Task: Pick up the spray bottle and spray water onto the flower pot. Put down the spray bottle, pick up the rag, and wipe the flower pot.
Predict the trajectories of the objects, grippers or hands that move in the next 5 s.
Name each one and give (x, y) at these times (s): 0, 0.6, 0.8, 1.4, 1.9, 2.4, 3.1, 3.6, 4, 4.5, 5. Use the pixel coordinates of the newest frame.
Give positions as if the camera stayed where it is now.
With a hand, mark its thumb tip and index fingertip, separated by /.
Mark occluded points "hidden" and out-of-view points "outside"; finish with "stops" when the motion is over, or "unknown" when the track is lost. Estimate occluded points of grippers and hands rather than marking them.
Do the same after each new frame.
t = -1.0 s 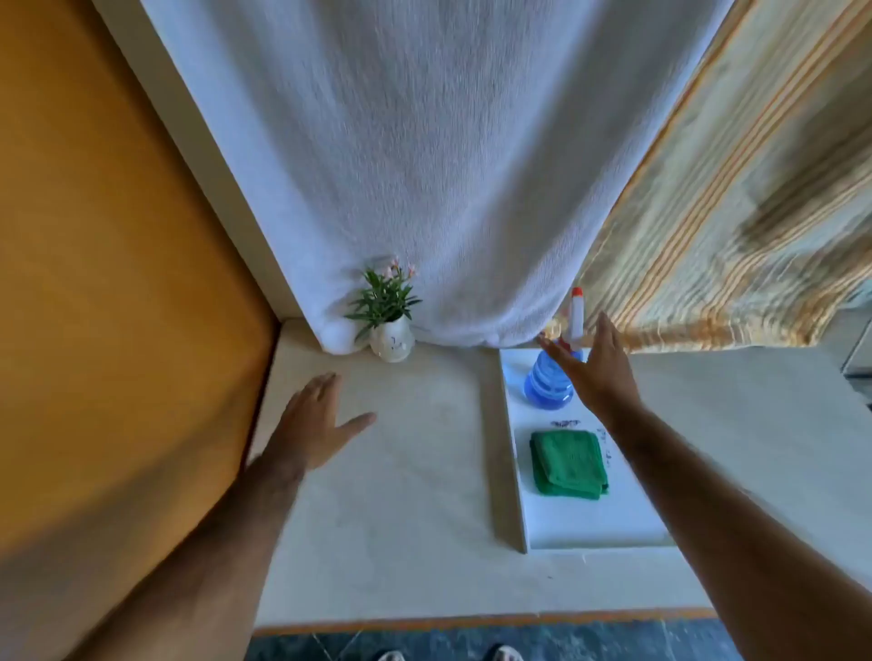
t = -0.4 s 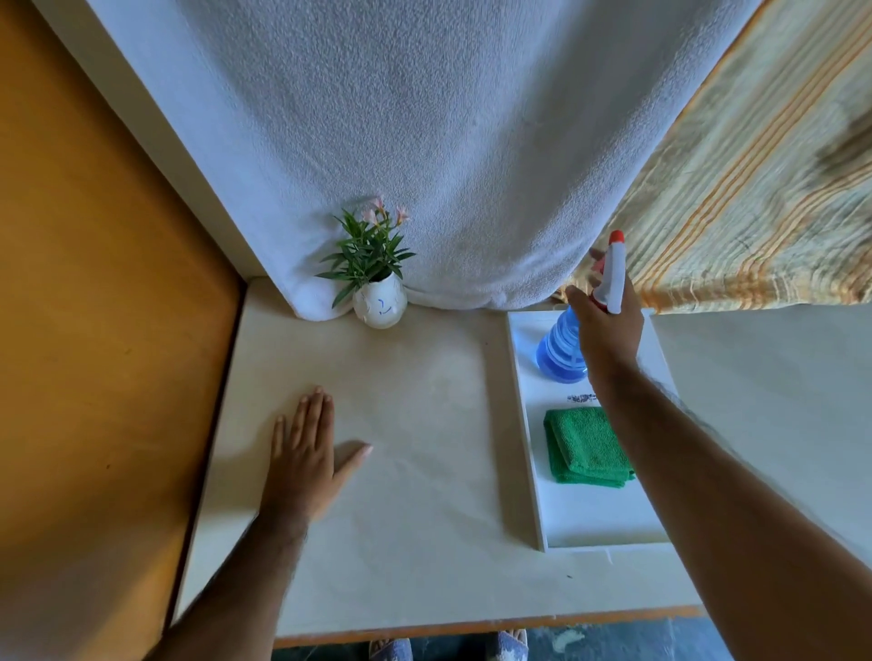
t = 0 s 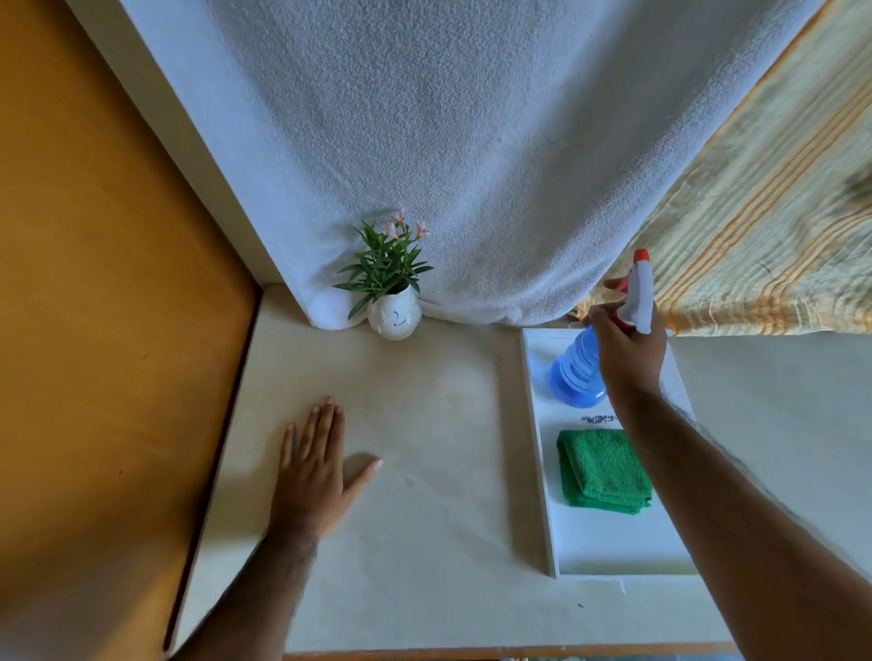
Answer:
blue spray bottle: (594, 349) (465, 409) (455, 411) (456, 415) (456, 416) (518, 352) (588, 348) (598, 347) stops
green rag: (604, 470) (604, 470) (604, 470) (604, 470) (604, 470) (604, 470) (604, 470) (604, 470) (597, 466) (565, 428) (399, 338)
right hand: (598, 314)/(603, 293) (434, 367)/(424, 360) (414, 363)/(411, 366) (416, 359)/(422, 365) (410, 361)/(421, 365) (512, 302)/(515, 287) (587, 297)/(597, 306) (595, 384)/(648, 340) (588, 506)/(598, 439) (588, 457)/(572, 404) (430, 356)/(406, 325)

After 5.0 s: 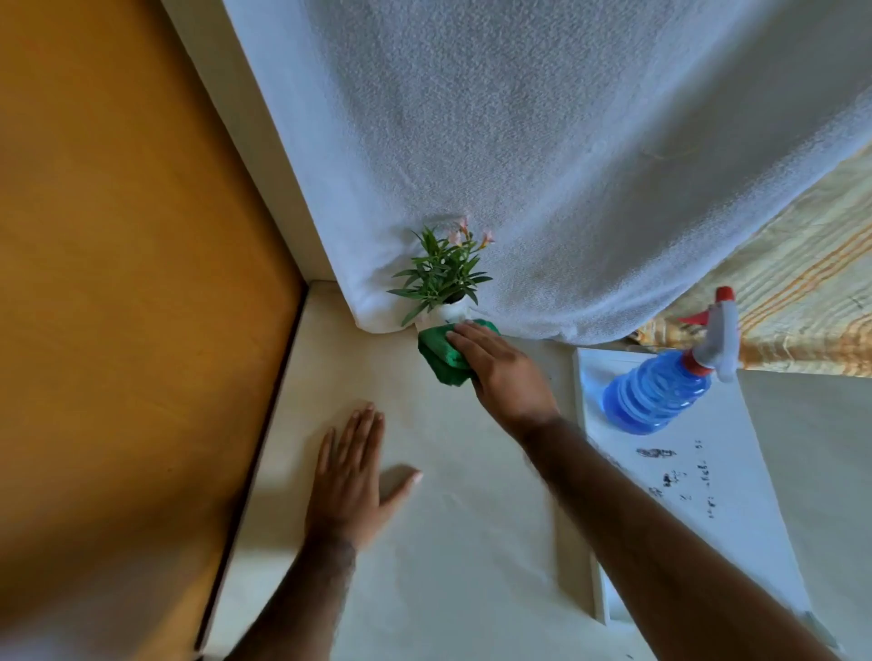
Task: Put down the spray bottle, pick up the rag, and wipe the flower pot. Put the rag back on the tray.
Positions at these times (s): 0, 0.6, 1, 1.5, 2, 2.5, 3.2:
green rag: (454, 352) (434, 341) (434, 346) (427, 349) (431, 350) (457, 370) (651, 478)
right hand: (482, 371)/(459, 337) (464, 362)/(441, 329) (459, 356)/(441, 339) (449, 355)/(432, 342) (454, 357)/(434, 341) (482, 386)/(459, 361) (677, 498)/(656, 451)

